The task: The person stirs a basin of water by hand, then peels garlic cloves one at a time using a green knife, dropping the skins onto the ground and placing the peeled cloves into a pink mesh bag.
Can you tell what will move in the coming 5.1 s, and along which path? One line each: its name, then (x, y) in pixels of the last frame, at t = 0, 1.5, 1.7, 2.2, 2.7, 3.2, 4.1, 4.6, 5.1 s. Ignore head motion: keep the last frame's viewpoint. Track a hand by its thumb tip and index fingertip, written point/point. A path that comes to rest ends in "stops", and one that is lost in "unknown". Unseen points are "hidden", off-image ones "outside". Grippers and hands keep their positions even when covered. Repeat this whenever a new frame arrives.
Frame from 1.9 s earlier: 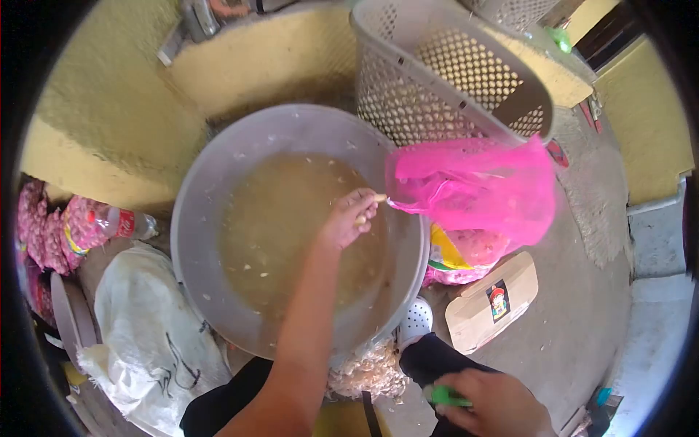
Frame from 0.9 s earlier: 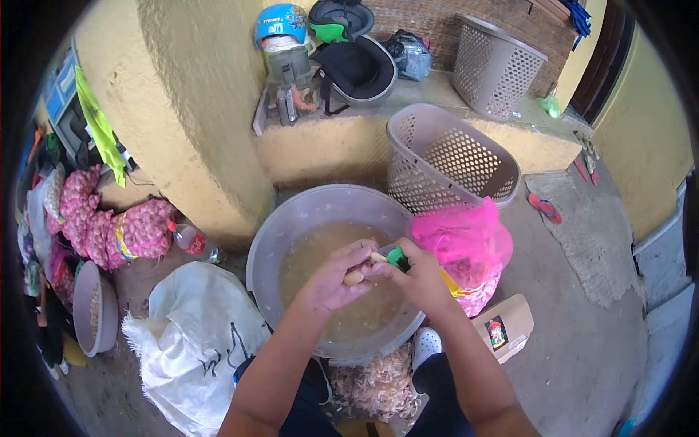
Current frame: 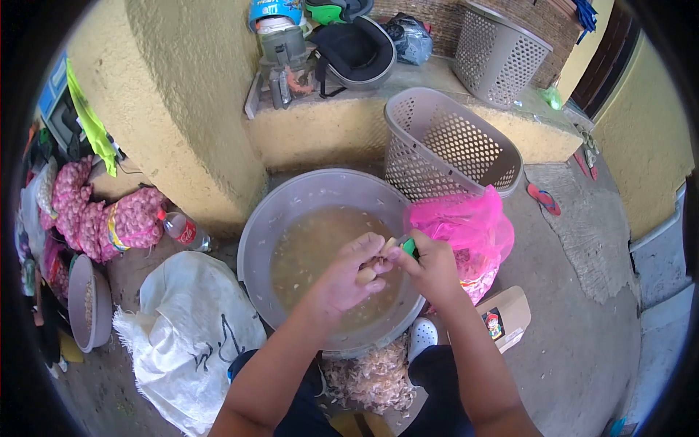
green knife: (407, 247) (416, 262) (421, 259) (424, 251) (435, 253) (404, 327) (416, 269) (404, 302) (410, 256)
handful of garlic cloves: (370, 269) (383, 254) (386, 253) (392, 250) (398, 264) (346, 250) (364, 265) (335, 245) (358, 254)
left hand: (379, 239)/(381, 249) (376, 233)/(392, 234) (386, 234)/(395, 235) (393, 244)/(398, 251) (401, 263)/(401, 263) (352, 220)/(362, 226) (376, 242)/(383, 246) (335, 223)/(351, 224) (361, 234)/(380, 225)
right hand: (387, 251)/(409, 254) (394, 253)/(392, 248) (400, 253)/(400, 248) (406, 253)/(409, 251) (418, 242)/(414, 243) (404, 335)/(403, 323) (395, 274)/(395, 267) (401, 310)/(405, 307) (391, 261)/(393, 246)

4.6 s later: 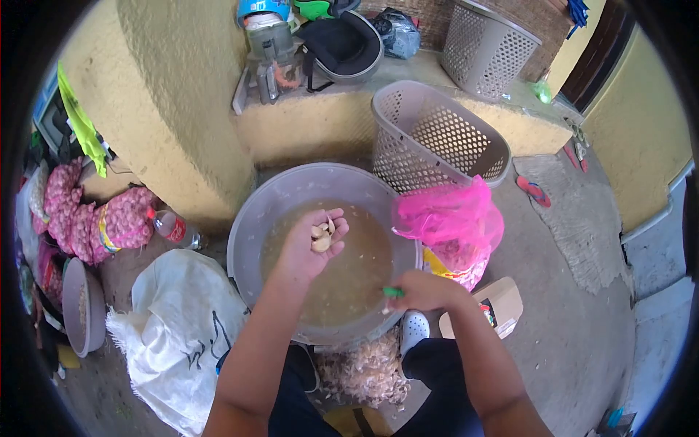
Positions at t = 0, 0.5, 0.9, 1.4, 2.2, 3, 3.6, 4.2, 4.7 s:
green knife: (393, 292) (397, 245) (386, 246) (411, 255) (405, 257) (402, 259) stops
handful of garlic cloves: (322, 236) (346, 244) (360, 259) (385, 233) (377, 242) (372, 248) (369, 251) (367, 249) (371, 241)
left hand: (322, 214)/(338, 215) (347, 224)/(367, 215) (361, 238)/(381, 233) (371, 232)/(378, 237) (373, 248)/(372, 243) (364, 247)/(361, 242) (368, 246)/(367, 247) (361, 247)/(362, 246) (364, 241)/(364, 241)
right hand: (391, 300)/(394, 297) (378, 250)/(380, 235) (376, 250)/(383, 235) (396, 229)/(390, 225) (383, 241)/(379, 240) (380, 246)/(375, 245) (377, 249)/(375, 245) (374, 251)/(374, 243) (370, 246)/(372, 243)

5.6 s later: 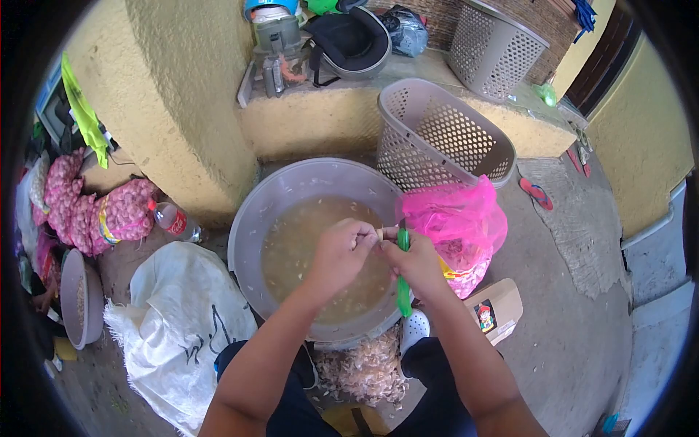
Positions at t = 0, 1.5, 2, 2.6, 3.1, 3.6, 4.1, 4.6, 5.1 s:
green knife: (403, 260) (400, 261) (424, 266) (380, 252) (403, 246) (392, 250) (389, 247) (388, 248) (382, 253)
handful of garlic cloves: (377, 234) (367, 239) (323, 228) (353, 246) (358, 242) (358, 235) (370, 248) (372, 243) (369, 238)
left hand: (370, 239)/(373, 235) (349, 233)/(351, 235) (337, 227)/(343, 234) (352, 227)/(376, 225) (347, 225)/(359, 233) (352, 232)/(364, 231) (363, 243)/(370, 249) (364, 241)/(370, 251) (361, 233)/(370, 237)
right hand: (380, 245)/(378, 234) (378, 244)/(372, 240) (409, 238)/(399, 237) (362, 254)/(366, 239) (373, 244)/(380, 237) (386, 257)/(394, 245) (367, 264)/(386, 250) (366, 260)/(388, 252) (362, 256)/(385, 254)

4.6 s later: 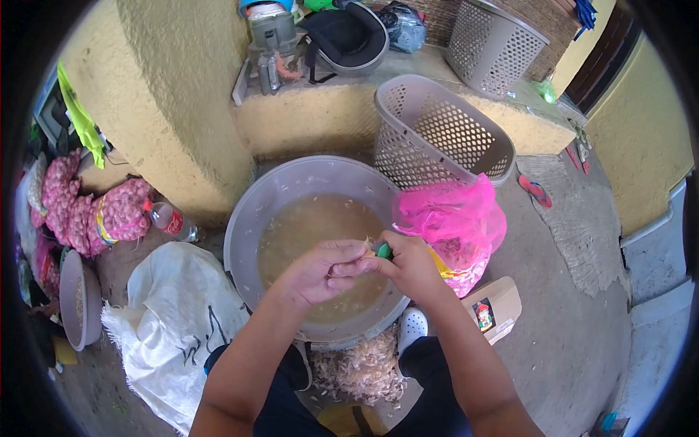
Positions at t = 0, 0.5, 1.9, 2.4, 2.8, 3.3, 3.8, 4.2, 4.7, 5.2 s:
green knife: (383, 250) (377, 255) (384, 247) (381, 251) (383, 250) (382, 252) (392, 254) (392, 264) stops
left hand: (358, 244)/(365, 253) (356, 235)/(365, 239) (354, 239)/(357, 237) (362, 240)/(363, 245) (359, 242)/(361, 243) (356, 243)/(356, 244) (358, 244)/(356, 247) (353, 236)/(354, 242) (361, 248)/(359, 249) (360, 249)/(358, 248)
right hand: (360, 263)/(383, 254) (356, 259)/(381, 256) (364, 262)/(373, 242) (368, 260)/(374, 241) (368, 260)/(374, 241) (365, 263)/(374, 245) (369, 252)/(371, 242) (375, 241)/(368, 237) (373, 241)/(369, 236) (368, 242)/(365, 236)

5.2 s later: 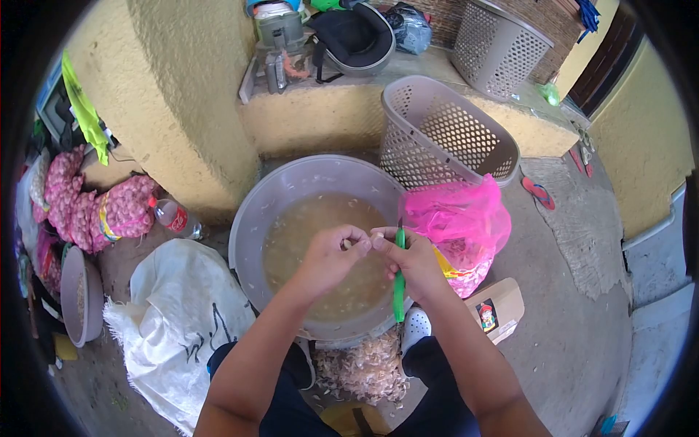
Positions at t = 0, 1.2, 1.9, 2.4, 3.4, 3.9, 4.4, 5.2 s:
green knife: (400, 262) (404, 248) (383, 258) (400, 261) (362, 337) (397, 265) (403, 256) (405, 258)
handful of garlic cloves: (374, 238) (370, 241) (348, 253) (367, 233) (338, 230) (355, 228) (364, 232) (381, 235)
left hand: (369, 246)/(368, 245) (366, 239)/(364, 235) (351, 224)/(362, 225) (363, 234)/(366, 230) (337, 234)/(342, 212) (345, 223)/(348, 216) (358, 233)/(360, 224) (369, 236)/(373, 237)
right hand: (378, 239)/(374, 234) (378, 244)/(375, 233) (365, 260)/(368, 246) (380, 228)/(373, 233) (371, 344)/(364, 335) (382, 269)/(395, 265) (382, 234)/(381, 234) (387, 233)/(385, 231)

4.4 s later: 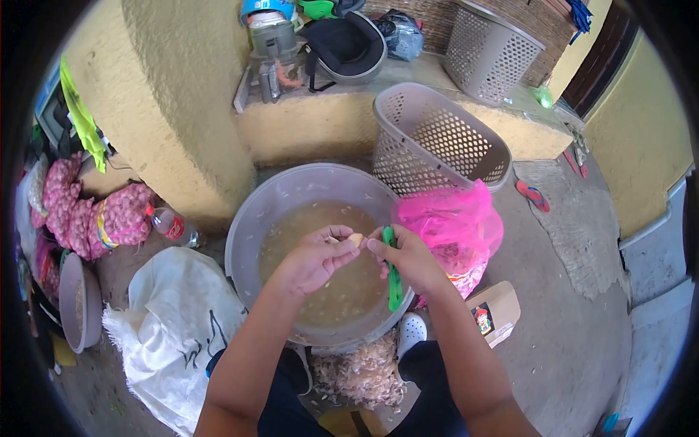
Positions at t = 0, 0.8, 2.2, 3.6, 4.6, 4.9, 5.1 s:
green knife: (392, 262) (395, 264) (381, 252) (408, 268) (386, 250) stops
handful of garlic cloves: (354, 239) (371, 242) (364, 249) (343, 232) (369, 250) stops
left hand: (348, 241)/(351, 232) (360, 244)/(363, 244) (356, 238)/(373, 240) (335, 224)/(346, 224) (358, 246)/(362, 242) (363, 250)/(364, 250) (359, 246)/(363, 249)
right hand: (371, 242)/(371, 242) (376, 240)/(375, 238) (358, 259)/(382, 252) (388, 240)/(392, 262) (368, 262)/(377, 246) stops

